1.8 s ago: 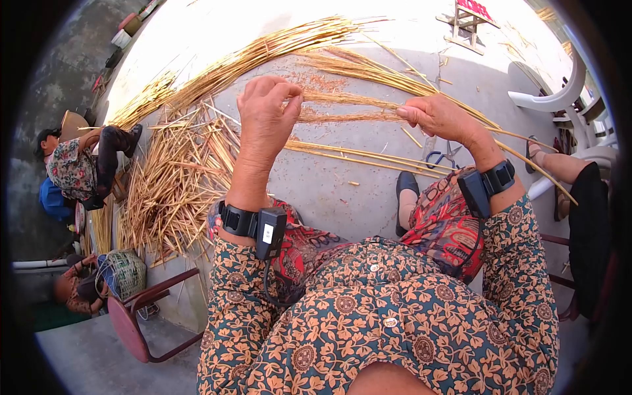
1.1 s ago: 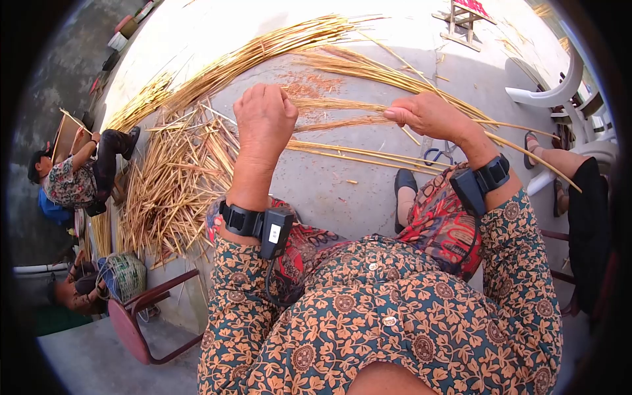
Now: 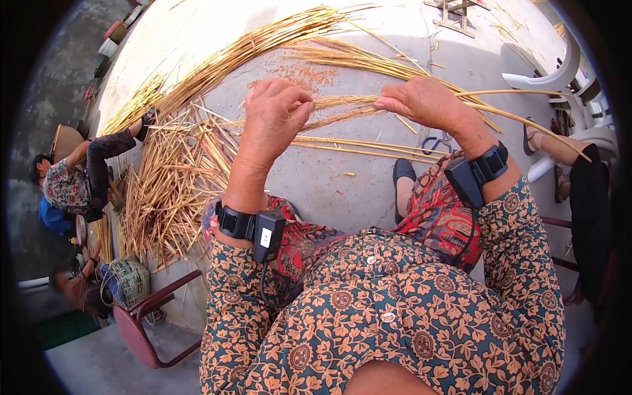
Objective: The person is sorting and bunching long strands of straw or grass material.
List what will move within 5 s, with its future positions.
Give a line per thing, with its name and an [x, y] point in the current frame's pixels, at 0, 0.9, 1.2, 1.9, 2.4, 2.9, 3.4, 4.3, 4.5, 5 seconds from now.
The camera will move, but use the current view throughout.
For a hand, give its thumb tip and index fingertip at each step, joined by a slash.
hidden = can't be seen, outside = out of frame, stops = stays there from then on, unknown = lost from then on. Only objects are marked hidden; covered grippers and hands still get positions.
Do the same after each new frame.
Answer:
pair of long straw stalks with seed heads: [371, 104] [381, 90] [373, 90] [370, 90] [369, 94] [371, 95] [372, 94] [373, 95] [374, 93] [374, 90]
left hand: [306, 106]/[303, 101] [282, 91]/[284, 103] [339, 100]/[338, 98] [267, 74]/[266, 75] [273, 80]/[268, 80] [274, 80]/[271, 81] [270, 84]/[271, 81] [272, 80]/[272, 79] [273, 81]/[274, 83] [266, 83]/[264, 80]
right hand: [377, 105]/[395, 105] [386, 89]/[403, 98] [375, 84]/[399, 109] [378, 86]/[403, 111] [377, 90]/[404, 113] [378, 89]/[404, 112] [378, 89]/[405, 111] [380, 91]/[406, 112] [380, 91]/[406, 110] [379, 85]/[403, 108]

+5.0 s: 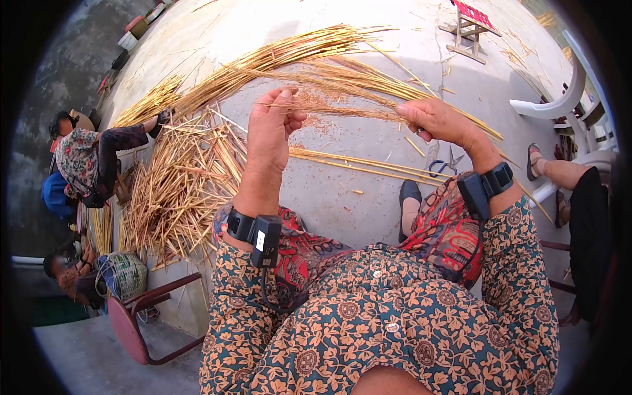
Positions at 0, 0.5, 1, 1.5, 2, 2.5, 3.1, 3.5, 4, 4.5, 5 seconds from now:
pair of long straw stalks with seed heads: [392, 111] [375, 123] [378, 117] [375, 113] [370, 99] [376, 92] [375, 94] [374, 92] [389, 90] [386, 91] [384, 92]
left hand: [293, 95]/[291, 92] [333, 96]/[335, 101] [323, 97]/[325, 97] [349, 107]/[349, 109] [333, 89]/[328, 98] [312, 85]/[307, 89] [304, 85]/[304, 90] [299, 92]/[295, 95] [260, 92]/[257, 92] [292, 92]/[290, 74] [273, 87]/[272, 80]
right hand: [397, 107]/[417, 129] [378, 126]/[381, 134] [381, 125]/[387, 142] [374, 117]/[376, 129] [361, 101]/[366, 117] [368, 99]/[381, 109] [367, 102]/[380, 105] [365, 100]/[379, 106] [384, 97]/[395, 102] [384, 101]/[397, 103] [382, 103]/[396, 104]

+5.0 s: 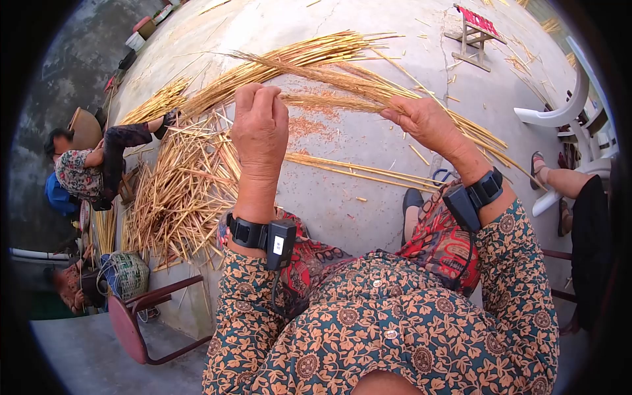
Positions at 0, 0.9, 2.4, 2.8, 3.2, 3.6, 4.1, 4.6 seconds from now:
left hand: [278, 97]/[278, 91] [305, 106]/[308, 100] [291, 109]/[289, 99] [293, 109]/[291, 104] [290, 109]/[288, 108] [273, 103]/[267, 102] [305, 109]/[303, 104] [314, 110]/[317, 105]
right hand: [383, 114]/[397, 114] [383, 115]/[396, 116] [389, 118]/[399, 118] [388, 118]/[396, 118] [387, 120]/[397, 119] [392, 116]/[400, 124] [389, 111]/[395, 124] [386, 115]/[393, 129]

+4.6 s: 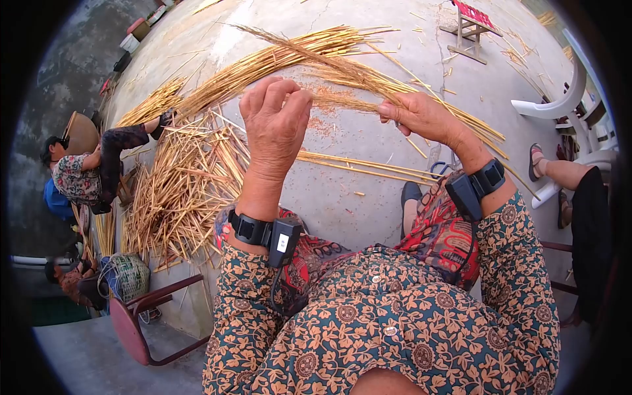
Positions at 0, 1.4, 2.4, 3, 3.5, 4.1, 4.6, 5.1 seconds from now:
left hand: [306, 103]/[309, 97] [275, 96]/[276, 93] [278, 97]/[280, 96] [280, 99]/[280, 98] [276, 101]/[276, 100] [284, 98]/[277, 90] [284, 98]/[285, 93] [277, 100]/[276, 97]

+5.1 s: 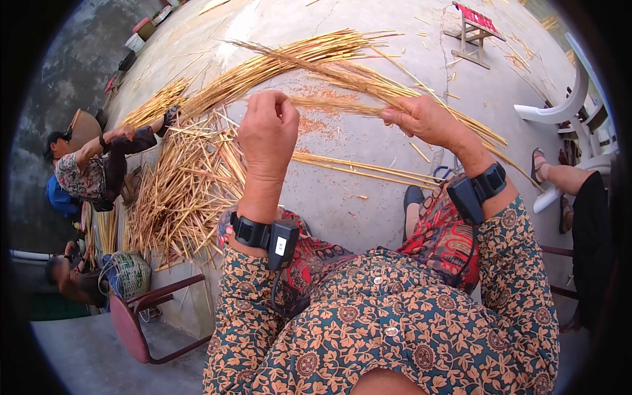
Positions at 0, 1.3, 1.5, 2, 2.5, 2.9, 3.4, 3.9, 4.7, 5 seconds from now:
pair of long straw stalks with seed heads: [390, 106] [387, 108] [386, 108] [380, 108] [353, 103] [354, 123] [352, 111] [339, 112] [360, 106] [386, 108]
left hand: [283, 103]/[282, 100] [300, 120]/[298, 111] [299, 113]/[297, 105] [286, 104]/[281, 92] [308, 92]/[311, 94] [313, 99]/[316, 95] [317, 102]/[318, 85] [306, 91]/[309, 80] [202, 110]/[212, 109] [276, 89]/[294, 95]
right hand: [381, 113]/[391, 122] [390, 115]/[401, 110] [394, 111]/[399, 104] [392, 115]/[370, 95] [388, 114]/[362, 91] [358, 129]/[361, 130] [353, 118]/[351, 116] [358, 127]/[351, 100] [383, 121]/[383, 114] [386, 116]/[392, 111]

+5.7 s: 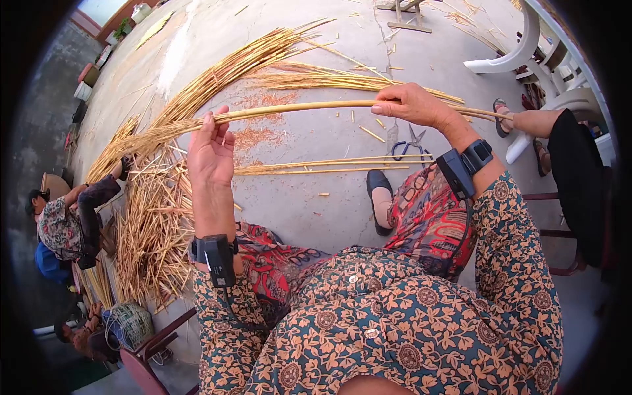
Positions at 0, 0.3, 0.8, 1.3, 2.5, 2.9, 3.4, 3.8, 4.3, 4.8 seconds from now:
pair of long straw stalks with seed heads: [321, 105] [305, 107] [383, 82] [333, 103] [333, 103] [333, 103] hidden hidden hidden hidden
bunch of three long straw stalks: [318, 166] [318, 166] [318, 166] [318, 166] [315, 186] [308, 153] [274, 134] [270, 139] [271, 136] [294, 134]
left hand: [208, 118]/[211, 114] [217, 116]/[220, 110] [208, 128]/[211, 120] [196, 131]/[202, 121] [175, 158]/[179, 147] [184, 151]/[189, 141] [225, 126]/[233, 125] [265, 123]/[277, 117] [229, 123]/[242, 115] [279, 118]/[290, 113]
right hand: [373, 111]/[378, 108] [380, 111]/[381, 104] [426, 104]/[418, 94] [397, 78]/[395, 69] [366, 178]/[364, 176] [351, 151]/[365, 152] [370, 121]/[378, 131] [341, 131]/[358, 139] [364, 134]/[379, 142] [313, 131]/[323, 143]

